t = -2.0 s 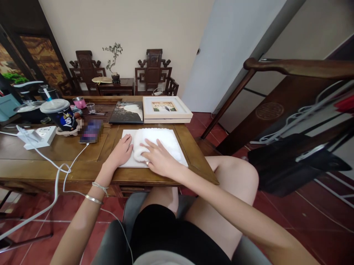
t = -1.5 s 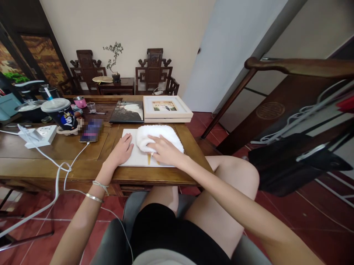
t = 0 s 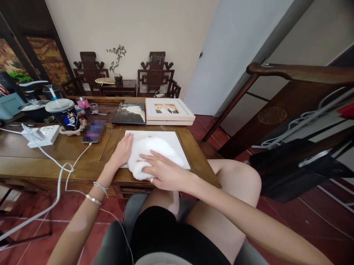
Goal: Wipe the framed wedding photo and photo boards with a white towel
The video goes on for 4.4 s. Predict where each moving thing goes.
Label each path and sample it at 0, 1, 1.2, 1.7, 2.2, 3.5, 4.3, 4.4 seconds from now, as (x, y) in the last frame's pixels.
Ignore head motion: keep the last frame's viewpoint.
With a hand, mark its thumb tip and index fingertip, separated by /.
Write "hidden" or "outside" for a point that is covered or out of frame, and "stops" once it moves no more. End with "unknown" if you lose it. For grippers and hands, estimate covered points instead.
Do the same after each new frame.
white fluffy towel: (154, 157) (157, 132) (175, 135) (181, 146) (177, 135) (179, 144) (174, 133) (176, 135)
left hand: (131, 137)/(134, 134) (136, 142)/(138, 142) stops
right hand: (151, 176)/(142, 174) (147, 128)/(147, 131) (167, 132)/(167, 137) (178, 153)/(184, 160) (170, 143)/(169, 145) (180, 157)/(169, 156) (172, 140)/(166, 142) (174, 144)/(167, 145)

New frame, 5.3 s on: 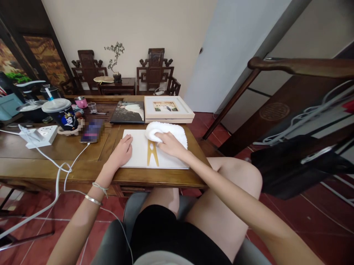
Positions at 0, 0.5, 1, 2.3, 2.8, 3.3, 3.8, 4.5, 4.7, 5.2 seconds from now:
white fluffy towel: (166, 136) (169, 164) (158, 135) (148, 149) (159, 139) (142, 129) (179, 137) (171, 128) (174, 132) (182, 155)
left hand: (131, 145)/(136, 138) (131, 144)/(134, 137) (131, 144)/(135, 137) (124, 133)/(129, 128) (134, 141)/(136, 141) stops
right hand: (161, 144)/(154, 144) (173, 185)/(156, 185) (153, 143)/(144, 140) (142, 164)/(132, 165) (159, 149)/(151, 151) (138, 133)/(133, 134) (179, 147)/(177, 149) (171, 135)/(172, 136) (174, 141)/(174, 143) (194, 171)/(189, 175)

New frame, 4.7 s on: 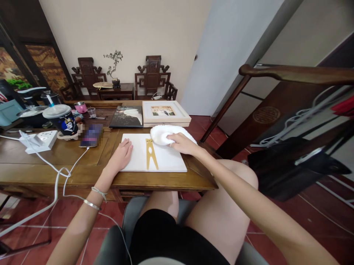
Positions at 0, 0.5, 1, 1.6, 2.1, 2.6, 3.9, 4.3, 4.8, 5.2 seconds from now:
white fluffy towel: (171, 136) (179, 158) (171, 134) (182, 160) (173, 135) (185, 163) (174, 139) (178, 148) (176, 147) (176, 144)
right hand: (171, 145)/(172, 146) (192, 173)/(186, 177) (170, 142)/(169, 143) (193, 175)/(185, 179) (170, 145)/(165, 146) (192, 182)/(183, 185) (173, 150)/(168, 152) (180, 161)/(171, 163) (180, 160)/(173, 162) (175, 156)/(168, 158)

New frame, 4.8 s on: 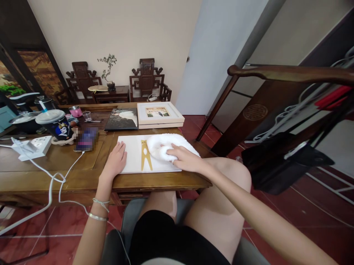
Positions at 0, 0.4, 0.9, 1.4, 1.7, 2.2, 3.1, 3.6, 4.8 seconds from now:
white fluffy towel: (171, 148) (170, 144) (172, 152) (130, 134) (143, 135) (173, 149) (172, 150) (170, 147) (163, 138)
right hand: (175, 160)/(168, 162) (170, 157)/(164, 159) (174, 163)/(173, 165) (126, 140)/(122, 142) (140, 138)/(136, 138) (177, 161)/(178, 162) (176, 162)/(174, 165) (172, 157)/(171, 160) (158, 147)/(156, 148)

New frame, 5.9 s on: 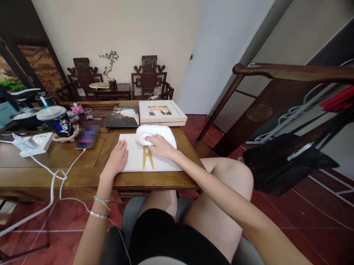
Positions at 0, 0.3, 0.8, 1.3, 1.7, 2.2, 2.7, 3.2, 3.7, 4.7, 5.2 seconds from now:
white fluffy towel: (156, 138) (158, 154) (155, 145) (153, 152) (154, 156) (149, 139) (153, 156) (148, 143) (153, 154) (154, 146) (138, 133)
right hand: (153, 147)/(146, 148) (156, 171)/(144, 168) (153, 157)/(144, 157) (149, 167)/(140, 165) (153, 172)/(141, 170) (143, 151)/(136, 150) (154, 172)/(142, 170) (141, 155)/(134, 153) (152, 168)/(141, 166) (154, 158)/(145, 158) (133, 136)/(129, 138)

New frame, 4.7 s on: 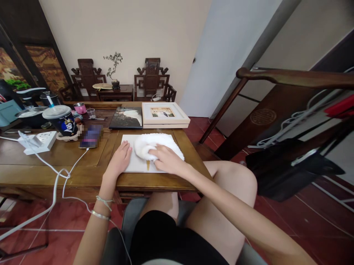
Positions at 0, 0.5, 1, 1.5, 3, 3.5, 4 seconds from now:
white fluffy towel: (158, 147) (141, 133) (178, 146) (176, 144) (178, 150) (178, 150) (177, 147)
right hand: (157, 159)/(148, 159) (137, 137)/(132, 138) (178, 157)/(177, 160) (176, 154)/(175, 157) (179, 163)/(174, 166) (182, 163)/(179, 165) (178, 160)/(173, 162)

